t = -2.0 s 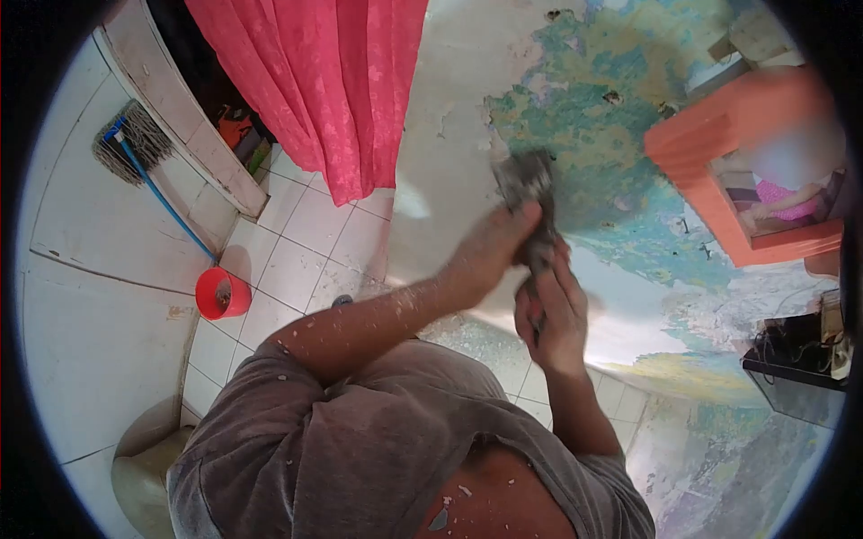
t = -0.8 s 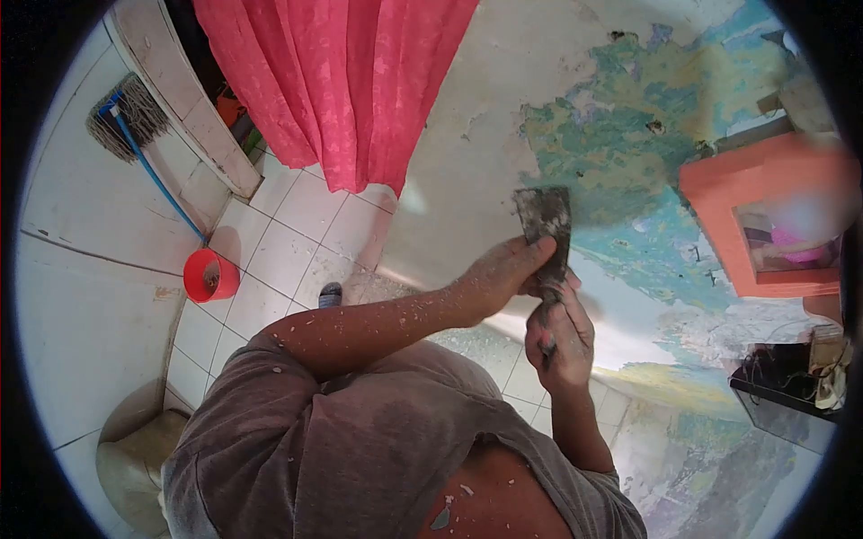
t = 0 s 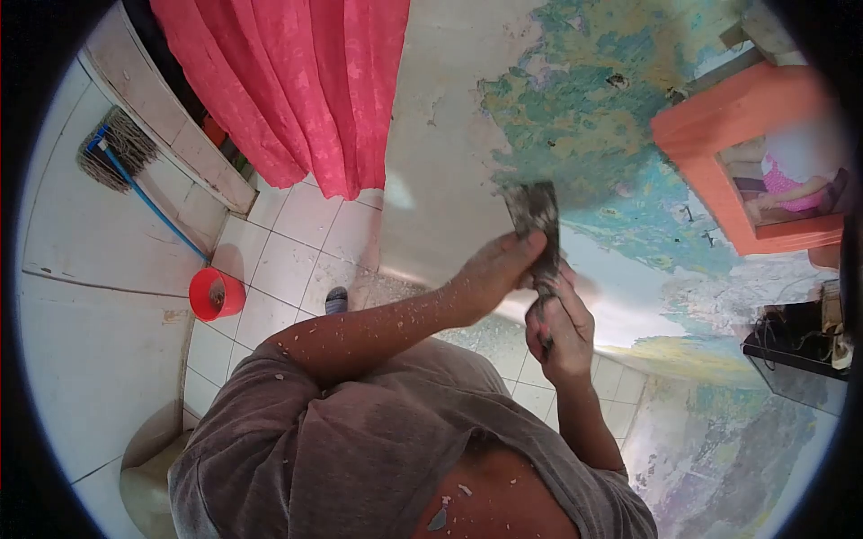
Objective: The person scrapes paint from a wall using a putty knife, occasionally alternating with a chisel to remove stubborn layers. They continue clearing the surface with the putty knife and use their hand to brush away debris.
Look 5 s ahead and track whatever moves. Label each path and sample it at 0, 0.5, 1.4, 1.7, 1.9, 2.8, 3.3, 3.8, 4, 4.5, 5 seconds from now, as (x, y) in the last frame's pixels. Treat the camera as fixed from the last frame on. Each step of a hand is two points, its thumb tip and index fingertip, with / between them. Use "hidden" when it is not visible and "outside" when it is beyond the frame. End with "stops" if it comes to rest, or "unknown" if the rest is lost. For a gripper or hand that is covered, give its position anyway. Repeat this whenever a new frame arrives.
metal putty knife: (541, 245) (514, 218) (503, 184) (509, 165) (503, 198) (524, 109) (462, 201) (427, 198) (421, 189) (403, 195) (403, 165)
left hand: (527, 215)/(552, 238) (510, 196)/(536, 226) (498, 166)/(523, 196) (502, 146)/(522, 180) (498, 156)/(516, 192) (518, 88)/(529, 138) (458, 170)/(476, 198) (424, 170)/(439, 212) (420, 167)/(425, 208) (410, 160)/(413, 193) (401, 147)/(411, 174)
right hand: (546, 284)/(539, 244) (530, 269)/(520, 237) (518, 244)/(505, 212) (506, 244)/(506, 195) (515, 251)/(494, 211) (525, 202)/(495, 158) (469, 248)/(471, 208) (429, 251)/(415, 230) (414, 236)/(410, 211) (400, 231)/(393, 209) (391, 214)/(388, 186)

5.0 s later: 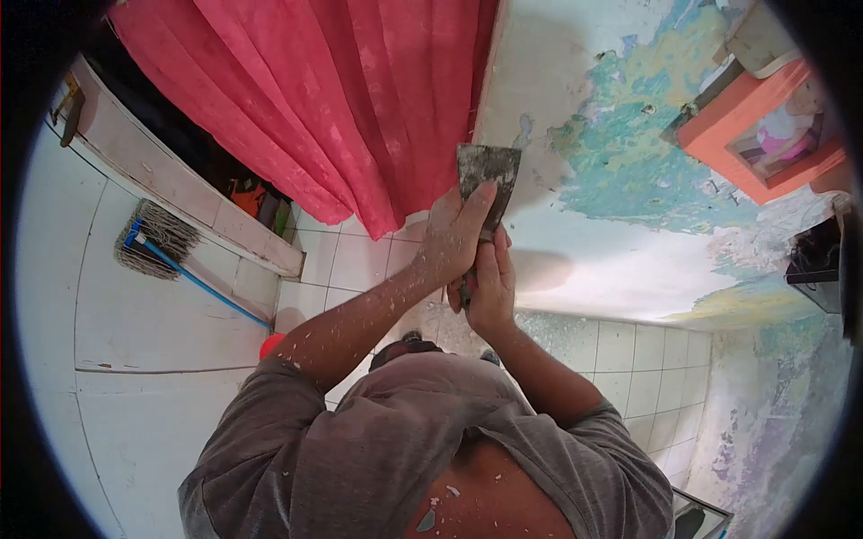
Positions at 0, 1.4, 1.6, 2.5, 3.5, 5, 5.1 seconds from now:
metal putty knife: (485, 205) (469, 213) (466, 218) (479, 213) (487, 218) (503, 218) (501, 221)
left hand: (485, 191)/(493, 211) (469, 196)/(478, 223) (471, 190)/(477, 214) (486, 195)/(493, 216) (500, 213)/(498, 245) (519, 218)/(510, 248) (518, 222)/(510, 250)
right hand: (486, 249)/(474, 224) (472, 255)/(465, 229) (477, 251)/(469, 226) (474, 265)/(453, 262) (481, 259)/(470, 246) (498, 258)/(476, 249) (492, 265)/(467, 258)

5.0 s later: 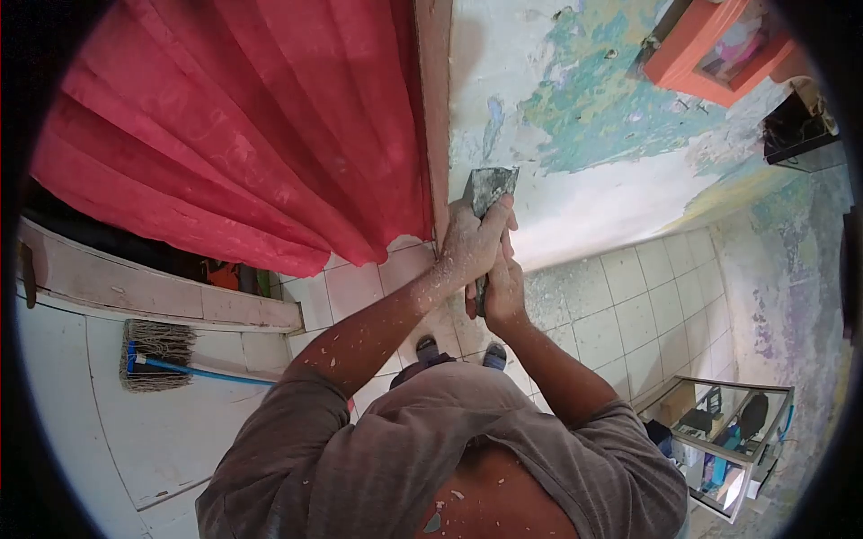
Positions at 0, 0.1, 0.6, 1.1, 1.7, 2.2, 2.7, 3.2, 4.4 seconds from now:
metal putty knife: (491, 205) (490, 208) (498, 181) (511, 242) (546, 213) (628, 125) (561, 126) (559, 152) (577, 164)
left hand: (507, 200)/(508, 231) (508, 204)/(509, 233) (518, 180)/(519, 211) (516, 222)/(534, 264) (523, 198)/(557, 182) (423, 135)/(434, 112) (511, 30)/outside (510, 27)/outside (494, 14)/outside
right hand: (501, 246)/(474, 244) (498, 255)/(468, 256) (504, 233)/(494, 214) (526, 290)/(492, 304) (683, 244)/(648, 220) unknown

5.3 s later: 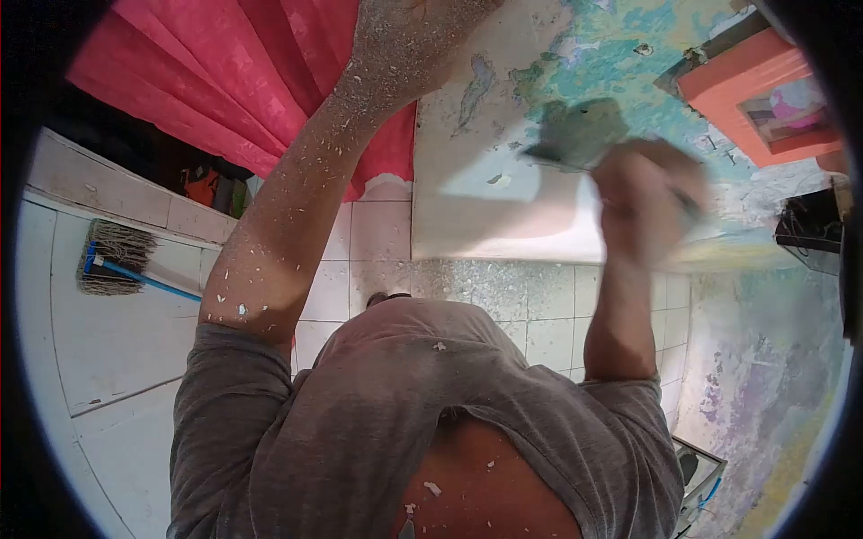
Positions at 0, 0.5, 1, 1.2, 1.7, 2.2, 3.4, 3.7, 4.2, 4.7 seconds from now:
metal putty knife: (573, 163) (618, 173) (570, 162) (586, 160) (626, 162) (624, 168) (584, 171) (580, 166) (580, 163) (562, 162)
right hand: (618, 168)/(633, 186) (662, 203)/(670, 230) (635, 187)/(654, 207) (664, 152)/(674, 177) (648, 143)/(647, 170) (725, 202)/(709, 223) (703, 191)/(674, 223) (656, 235)/(686, 254) (690, 203)/(698, 233) (649, 198)/(661, 227)

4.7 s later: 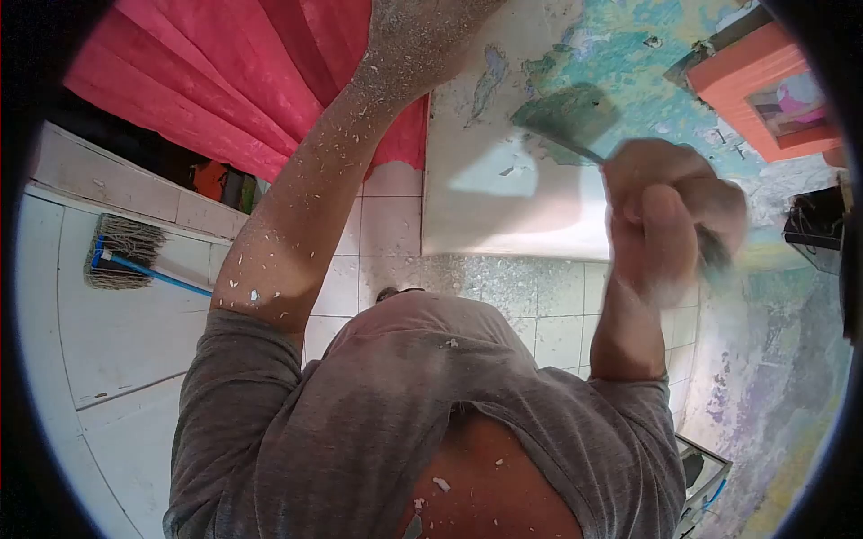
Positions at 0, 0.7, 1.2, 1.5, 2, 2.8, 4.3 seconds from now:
metal putty knife: (577, 146) (558, 162) (662, 140) (606, 152) (567, 127) (543, 131) (684, 74)
right hand: (662, 180)/(674, 209) (602, 133)/(622, 155) (809, 235)/(782, 264) (731, 210)/(707, 233) (730, 196)/(702, 241) (692, 177)/(670, 212) unknown

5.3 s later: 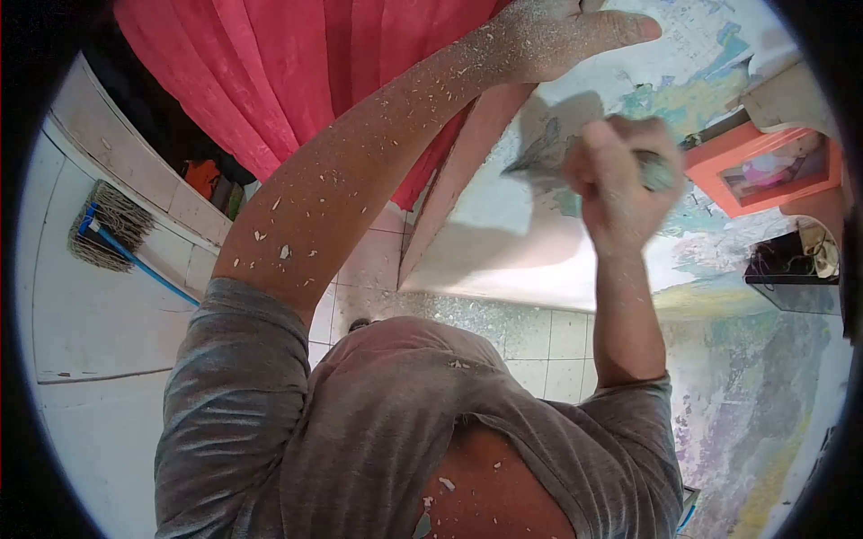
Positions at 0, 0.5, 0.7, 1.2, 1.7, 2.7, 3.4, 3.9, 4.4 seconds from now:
metal putty knife: (550, 170) (673, 162) (600, 156) (639, 161) (615, 196) (566, 262) (486, 218) (471, 222) (488, 195)
left hand: (663, 42)/outside (657, 35)/outside (648, 26)/outside (656, 32)/outside (653, 19)/outside (475, 205)/(500, 241) (506, 194)/(521, 215) (489, 196)/(499, 232) (510, 174)/(513, 212)
right hand: (669, 177)/(670, 198) (782, 219)/(753, 248) (690, 147)/(684, 169) (599, 130)/(623, 140) (671, 233)/(662, 257) (572, 421)/(599, 371) (479, 271)/(474, 254) (462, 260)/(474, 234) (471, 240)/(485, 216)

